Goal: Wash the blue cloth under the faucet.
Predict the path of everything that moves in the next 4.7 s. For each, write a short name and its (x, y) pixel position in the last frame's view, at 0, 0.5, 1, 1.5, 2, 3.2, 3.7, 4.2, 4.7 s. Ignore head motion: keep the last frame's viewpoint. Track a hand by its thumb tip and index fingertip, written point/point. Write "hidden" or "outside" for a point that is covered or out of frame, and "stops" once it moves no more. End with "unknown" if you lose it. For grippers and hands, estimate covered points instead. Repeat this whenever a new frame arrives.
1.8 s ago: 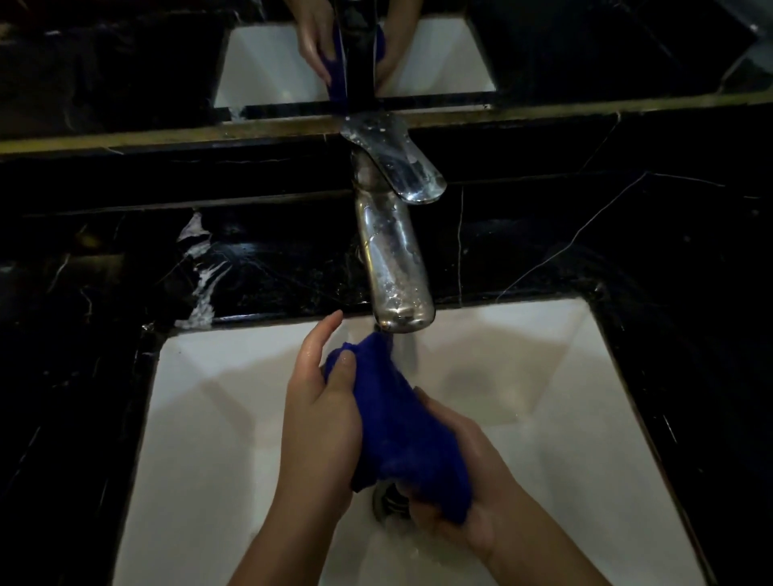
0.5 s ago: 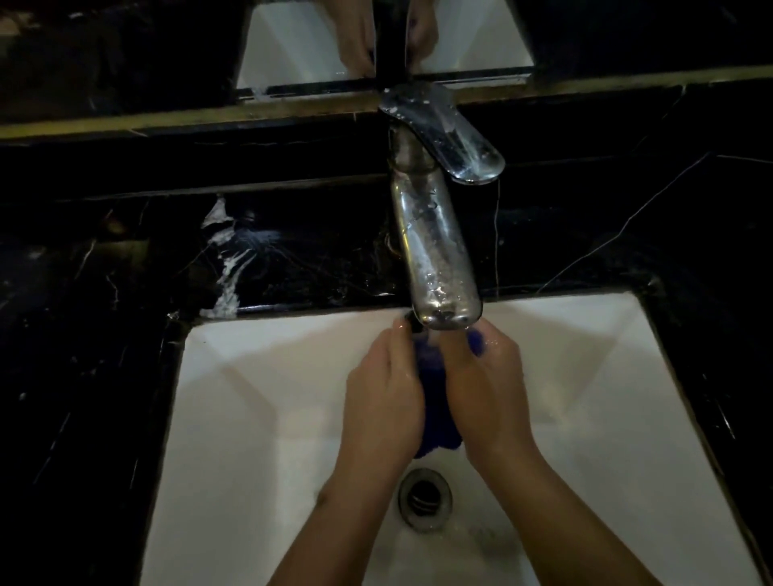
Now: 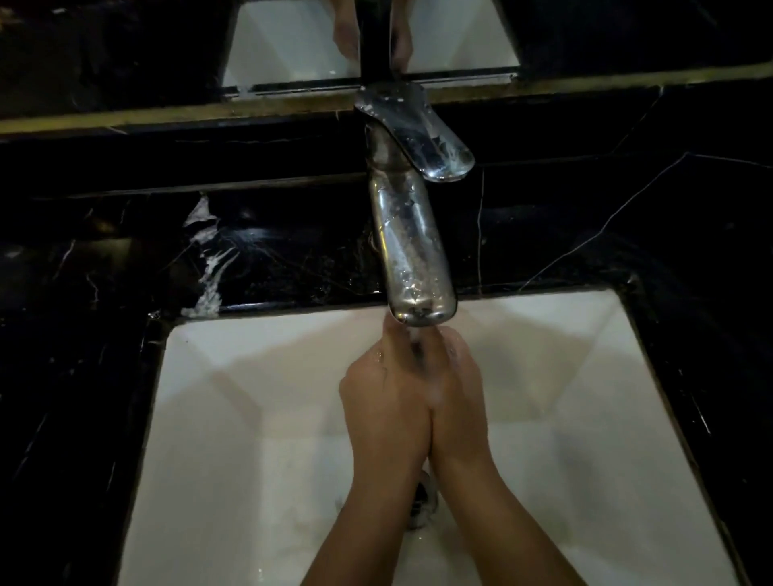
blue cloth: (407, 383) (398, 371) (409, 381) (417, 383) (404, 358) (429, 424) (406, 386) (381, 373) (407, 378)
left hand: (401, 312)/(437, 356) (349, 317)/(390, 353) (373, 322)/(359, 311) (380, 353)/(358, 309) (347, 335)/(341, 284) (386, 308)/(411, 357) (328, 339)/(334, 318) (396, 338)/(384, 312) (365, 361)/(350, 303)
right hand: (422, 319)/(398, 341) (415, 306)/(424, 329) (412, 325)/(423, 298) (454, 336)/(409, 360) (429, 338)/(458, 259) (399, 297)/(389, 351) (469, 324)/(463, 304) (440, 308)/(424, 303) (448, 361)/(469, 299)

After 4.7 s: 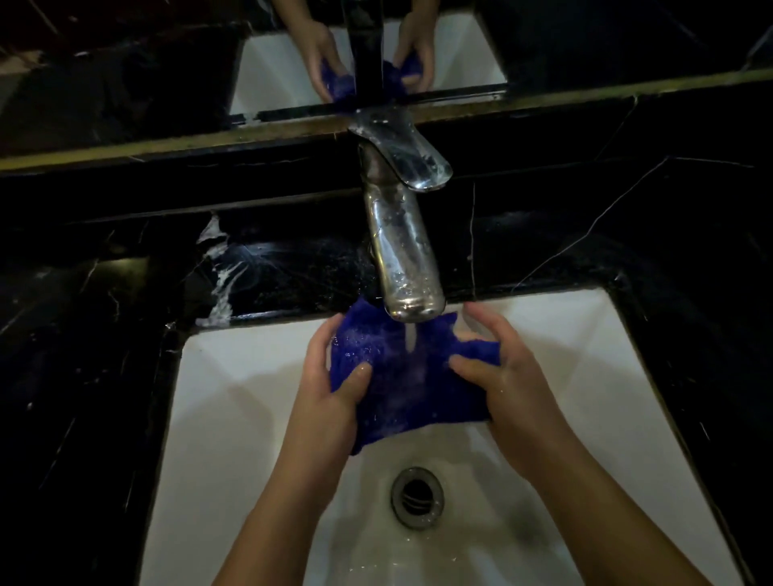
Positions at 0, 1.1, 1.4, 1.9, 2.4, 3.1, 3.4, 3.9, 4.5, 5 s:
blue cloth: (407, 377) (416, 367) (414, 380) (425, 385) (413, 380) (386, 348) (422, 388) (444, 381) (421, 392) (408, 359)
left hand: (367, 362)/(352, 308) (385, 326)/(396, 310) (348, 326)/(375, 336) (395, 326)/(412, 338) (393, 344)/(404, 352) (385, 329)/(400, 343) (375, 327)/(398, 349) (338, 332)/(340, 346) (406, 368)/(404, 321) (370, 335)/(360, 315)
right hand: (446, 359)/(463, 301) (434, 304)/(430, 296) (409, 324)/(409, 337) (427, 335)/(414, 349) (403, 341)/(392, 351) (387, 318)/(377, 341) (405, 327)/(390, 358) (453, 303)/(442, 317) (435, 340)/(415, 351) (420, 323)/(417, 303)

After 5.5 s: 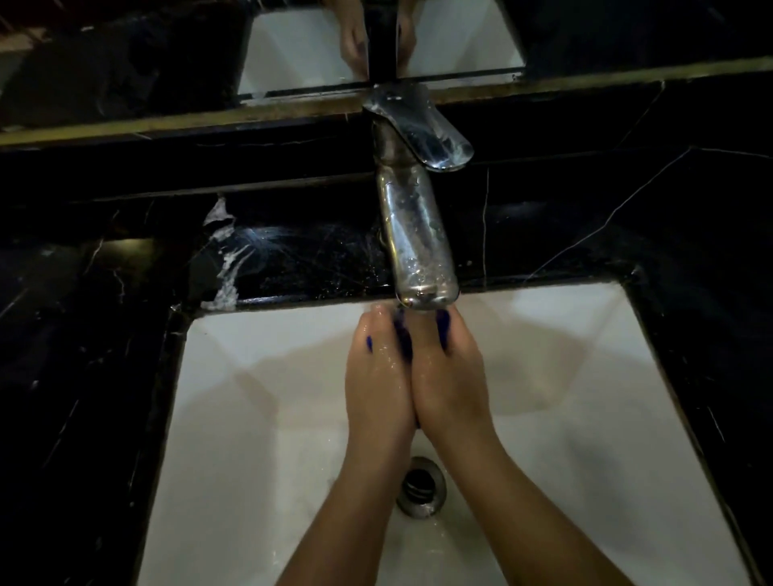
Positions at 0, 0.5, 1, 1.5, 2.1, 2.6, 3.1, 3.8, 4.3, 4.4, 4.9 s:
blue cloth: (407, 346) (415, 359) (436, 354) (427, 358) (402, 336) (498, 354) (394, 356) (419, 370) (423, 352) stops
left hand: (389, 302)/(423, 320) (366, 293)/(406, 320) (389, 312)/(407, 319) (403, 312)/(417, 325) (397, 316)/(399, 332) (301, 325)/(301, 348) (381, 333)/(373, 314) (401, 298)/(418, 300) (395, 362)/(386, 307) (395, 367)/(384, 311) (402, 360)/(390, 310)
right hand: (405, 307)/(393, 315) (429, 298)/(402, 318) (456, 308)/(450, 312) (427, 308)/(420, 330) (408, 293)/(405, 312) (528, 285)/(520, 291) (452, 354)/(466, 318) (416, 302)/(411, 301) (438, 346)/(427, 314) (441, 350)/(430, 314) (418, 335)/(425, 302)

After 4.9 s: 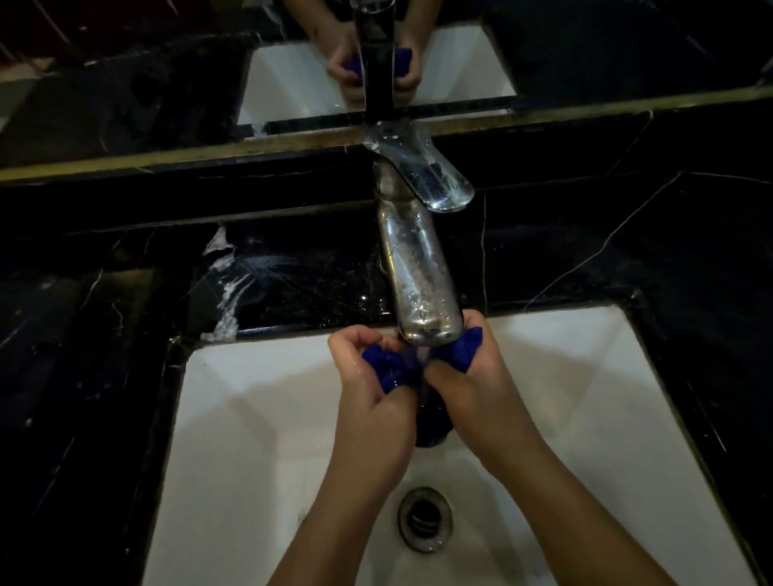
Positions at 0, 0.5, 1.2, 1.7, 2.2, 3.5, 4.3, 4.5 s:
blue cloth: (424, 387) (434, 367) (404, 379) (429, 378) (431, 385) (438, 469) (411, 388) (410, 376)
left hand: (406, 391)/(393, 341) (400, 344)/(380, 308) (392, 348)/(380, 329) (400, 338)/(428, 357) (426, 382)/(395, 324) (398, 469)/(402, 438) (371, 359)/(380, 337) (355, 342)/(369, 323)
right hand: (421, 365)/(427, 331) (437, 324)/(447, 298) (407, 340)/(411, 308) (441, 332)/(430, 320) (459, 340)/(450, 317) (444, 474)/(430, 431) (444, 344)/(420, 329) (436, 343)/(416, 331)

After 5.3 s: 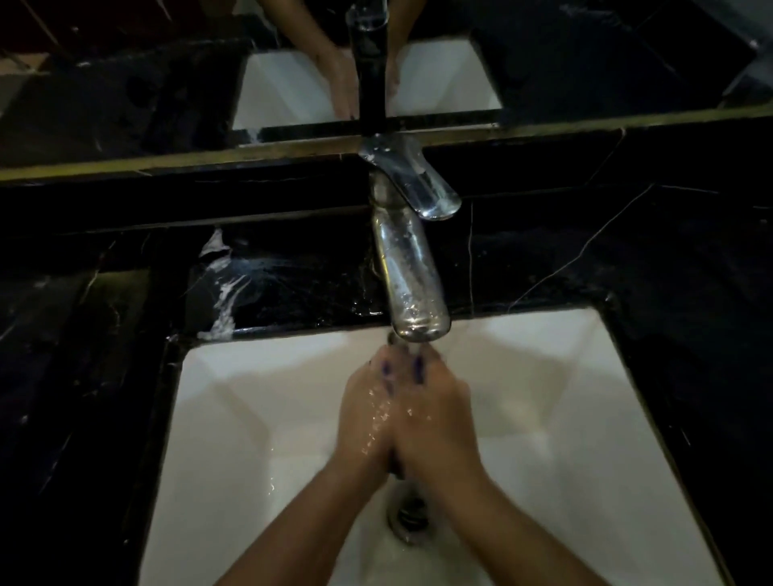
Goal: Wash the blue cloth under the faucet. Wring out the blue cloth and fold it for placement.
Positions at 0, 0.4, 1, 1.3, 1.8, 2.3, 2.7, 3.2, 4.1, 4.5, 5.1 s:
blue cloth: (411, 372) (405, 412) (411, 372) (420, 406) (399, 380) (414, 384) (409, 375) (408, 376) (413, 382) (393, 365) (423, 495)
left hand: (407, 357)/(422, 373) (393, 333)/(425, 367) (346, 332)/(374, 336) (413, 338)/(407, 333) (375, 354)/(378, 331) (382, 334)/(402, 359) (396, 338)/(412, 357) (406, 335)/(418, 353) (375, 347)/(394, 329) (323, 320)/(370, 304) (411, 434)/(385, 384)
right hand: (404, 339)/(392, 356) (413, 345)/(388, 369) (456, 303)/(432, 322) (425, 331)/(394, 348) (436, 345)/(426, 332) (405, 338)/(394, 355) (402, 332)/(390, 337) (422, 338)/(401, 353) (485, 291)/(486, 232) (467, 298)/(413, 220) (422, 458)/(422, 450)

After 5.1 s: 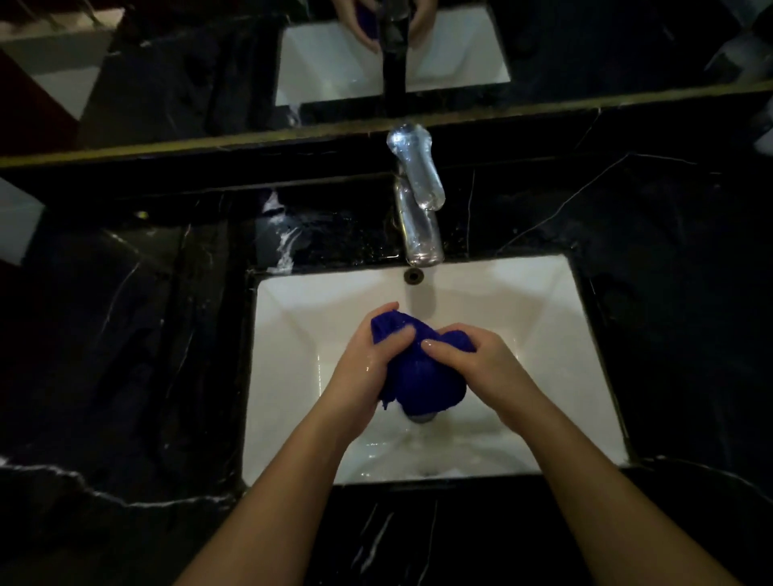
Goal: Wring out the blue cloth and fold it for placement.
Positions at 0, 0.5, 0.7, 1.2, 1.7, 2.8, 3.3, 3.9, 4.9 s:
blue cloth: (423, 366) (435, 330) (433, 316) (460, 300) (458, 294) (492, 322) (459, 303) (498, 343) (458, 359)
left hand: (416, 328)/(400, 302) (383, 274)/(360, 231) (381, 257)/(350, 205) (429, 231)/(380, 187) (384, 231)/(384, 234) (540, 366)/(567, 381) (465, 305)/(453, 309) (562, 326)/(567, 391) (515, 368)/(501, 372)
right hand: (423, 343)/(423, 342) (459, 269)/(450, 286) (451, 260)/(448, 268) (443, 235)/(471, 238) (451, 237)/(443, 233) (428, 217)/(469, 243) (457, 241)/(473, 253) (442, 204)/(494, 227) (453, 248)/(467, 271)

